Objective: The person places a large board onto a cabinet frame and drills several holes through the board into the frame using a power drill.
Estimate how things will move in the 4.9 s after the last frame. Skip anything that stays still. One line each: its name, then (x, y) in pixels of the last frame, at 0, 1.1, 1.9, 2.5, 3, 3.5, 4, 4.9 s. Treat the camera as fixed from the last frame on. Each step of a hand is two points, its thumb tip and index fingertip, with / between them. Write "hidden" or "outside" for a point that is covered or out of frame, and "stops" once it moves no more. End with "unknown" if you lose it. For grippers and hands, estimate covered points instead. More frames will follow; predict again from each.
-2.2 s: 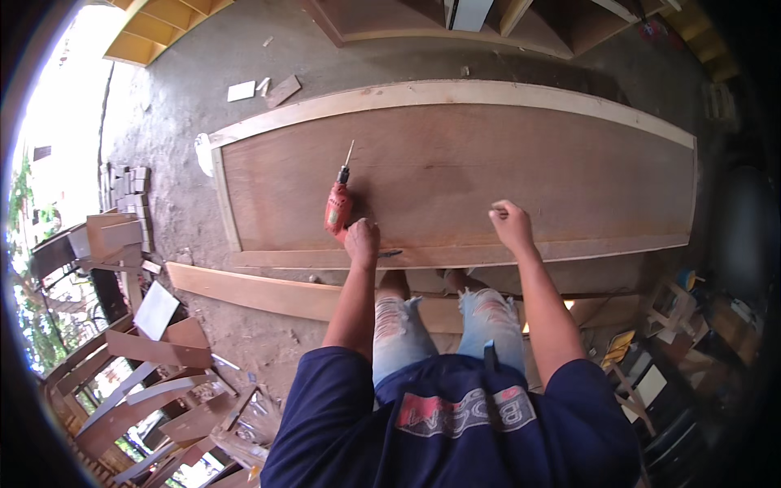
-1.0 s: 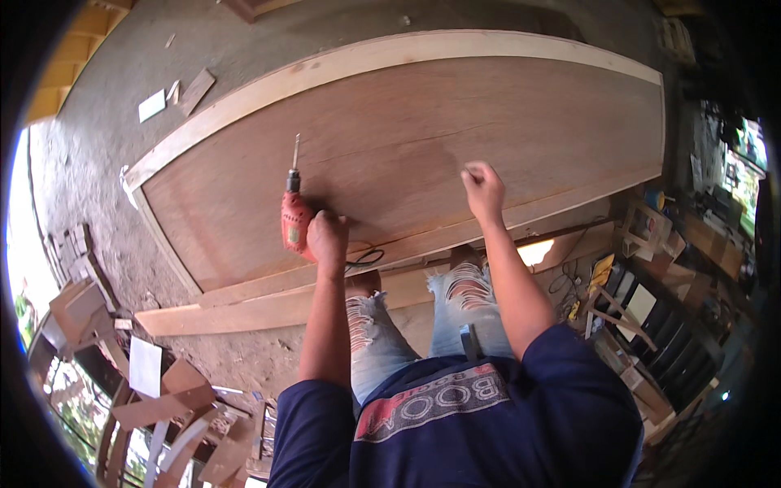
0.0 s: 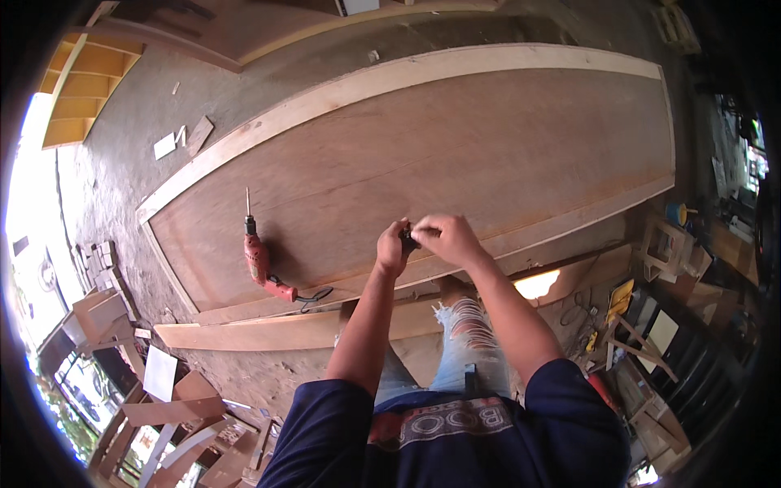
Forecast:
handful of dark screws: (408, 239) (386, 305) (546, 367) hidden hidden hidden hidden hidden
left hand: (402, 219)/(412, 225) (382, 288)/(393, 295) (560, 374)/(553, 329) (437, 316)/(432, 305) (468, 403)/(461, 403) (503, 384)/(493, 384) (512, 286)/(503, 284) (645, 208)/(638, 210)
right hand: (418, 233)/(421, 230) (437, 113)/(441, 105) (548, 288)/(509, 292) (584, 261)/(576, 260) (567, 179)/(568, 182) (606, 183)/(601, 187) (684, 243)/(679, 250) (647, 174)/(645, 176)

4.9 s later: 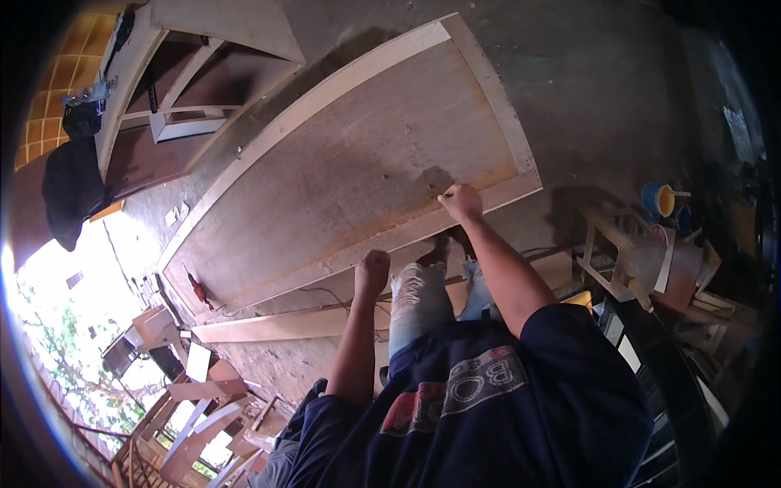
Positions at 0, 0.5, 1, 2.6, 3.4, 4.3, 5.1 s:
handful of dark screws: hidden hidden (413, 172) (401, 181) (407, 163) (385, 194) (279, 139)
left hand: (387, 256)/(385, 256) (392, 177)/(385, 181) (419, 171)/(413, 172) (393, 165)/(400, 166) (410, 159)/(409, 160) (374, 179)/(380, 182) (281, 131)/(278, 136)
right hand: (439, 196)/(447, 196) (431, 188)/(438, 187) (451, 157)/(449, 163) (400, 174)/(394, 163) (408, 129)/(411, 124) (399, 168)/(399, 162) (403, 163)/(405, 160)

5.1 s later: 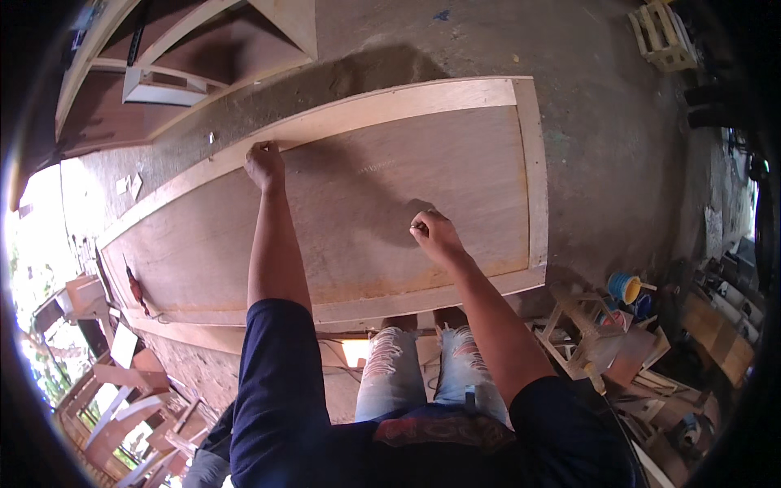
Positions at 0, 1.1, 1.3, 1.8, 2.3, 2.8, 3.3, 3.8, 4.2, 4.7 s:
handful of dark screws: (266, 150) (436, 304) (484, 314) (565, 319) (555, 313) (612, 262) (574, 153) outside outside hidden
left hand: (272, 140)/(266, 145) (423, 297)/(439, 301) (479, 312)/(489, 308) (564, 314)/(570, 311) (551, 308)/(557, 305) (605, 252)/(615, 255) (560, 135)/(570, 139) outside outside unknown
right hand: (414, 229)/(417, 226) (555, 318)/(552, 303) (621, 276)/(616, 264) (662, 233)/(660, 227) (687, 191)/(682, 184) (691, 88)/(685, 84) outside outside outside outside

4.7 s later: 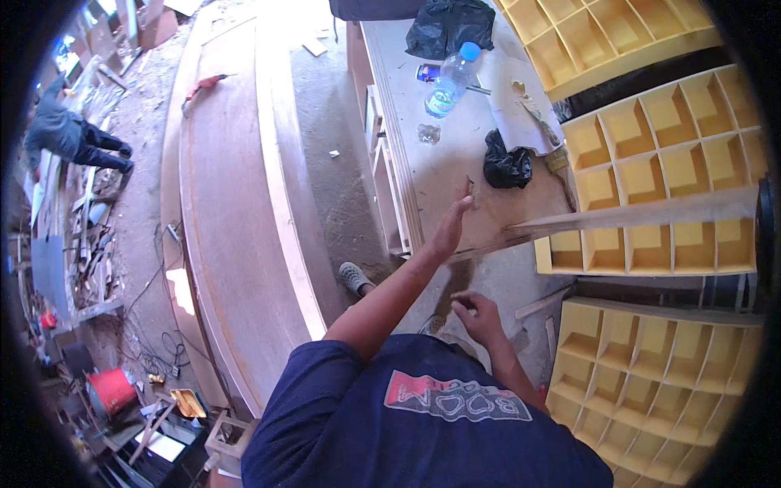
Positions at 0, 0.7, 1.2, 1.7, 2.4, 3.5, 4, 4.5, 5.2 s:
left hand: (465, 198)/(465, 180) (282, 286)/(281, 288) (296, 224)/(293, 225) (345, 196)/(342, 196) (376, 240)/(371, 236) (438, 452)/(439, 450) (416, 479)/(420, 477) outside (206, 458)/(207, 456)
right hand: (456, 305)/(458, 296) (437, 222)/(449, 197) (436, 224)/(454, 198) (431, 225)/(447, 200) (423, 226)/(440, 196) (431, 333)/(427, 313) (408, 370)/(408, 361) (266, 466)/(263, 458) (288, 409)/(295, 405)

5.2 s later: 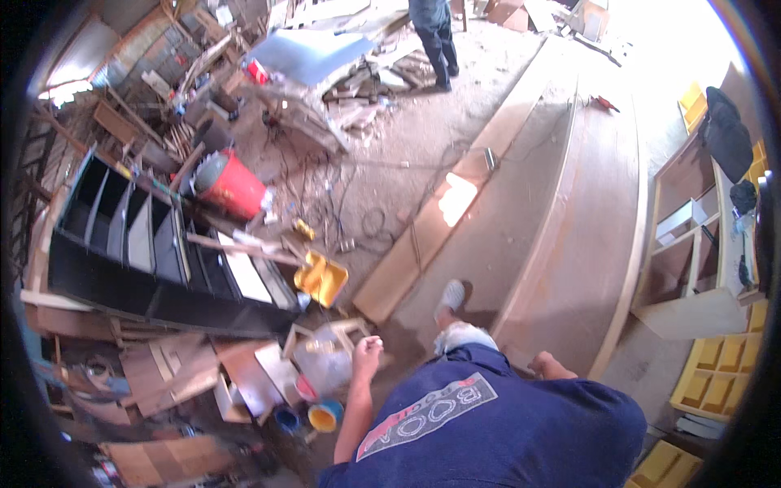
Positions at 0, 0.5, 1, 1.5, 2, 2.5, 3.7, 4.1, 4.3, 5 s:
red corded power drill: (603, 104) (603, 104) (603, 104) (603, 104) (603, 104) (602, 108) (557, 83) (510, 86) (486, 110) (471, 176)
left hand: (379, 341)/(378, 340) (474, 130)/(463, 116) (500, 59)/(499, 61) (558, 43)/(562, 47) (547, 75)/(542, 75) (592, 106)/(586, 106) (558, 81)/(551, 81) (561, 86)/(558, 83) (556, 82)/(555, 81) (583, 159)/(583, 162)
right hand: (528, 366)/(534, 366) (453, 143)/(427, 145) (540, 33)/(525, 40) (563, 70)/(548, 72) (606, 94)/(603, 98) (556, 85)/(554, 93) (544, 52)/(535, 53) (502, 70)/(497, 72) (475, 92)/(472, 92) (449, 133)/(451, 134)

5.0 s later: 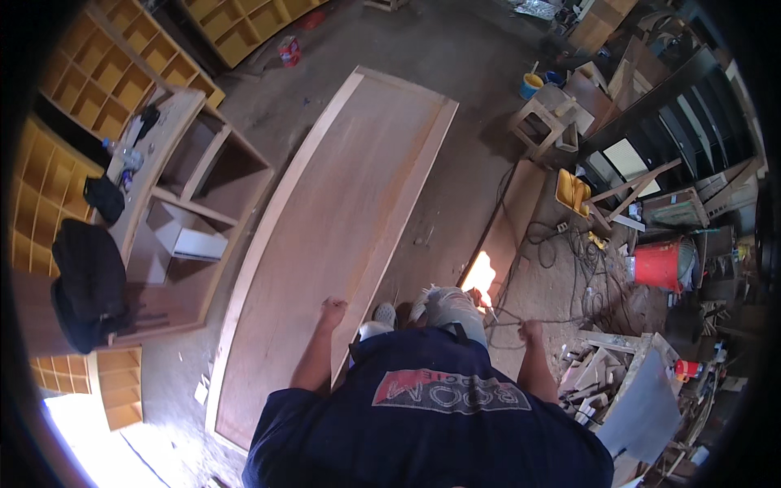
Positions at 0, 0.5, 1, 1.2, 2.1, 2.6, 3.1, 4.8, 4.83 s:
large wood-framed plywood board: (323, 238) (323, 238) (323, 238) (323, 238) (323, 238) (369, 148) (354, 169) (363, 136) (364, 134)
left hand: (346, 301)/(343, 303) (402, 235)/(395, 241) (423, 197)/(418, 198) (427, 167)/(424, 172) (506, 157)/(508, 166) (441, 149)/(444, 152) (421, 169)/(422, 169) (373, 144)/(379, 146) (373, 139)/(378, 142)
right hand: (521, 322)/(517, 323) (523, 246)/(523, 252) (486, 120)/(486, 118) (469, 105)/(469, 104) (433, 101)/(434, 100) (439, 71)/(438, 73) (435, 67)/(429, 68) (443, 35)/(448, 43) (443, 33)/(449, 41)

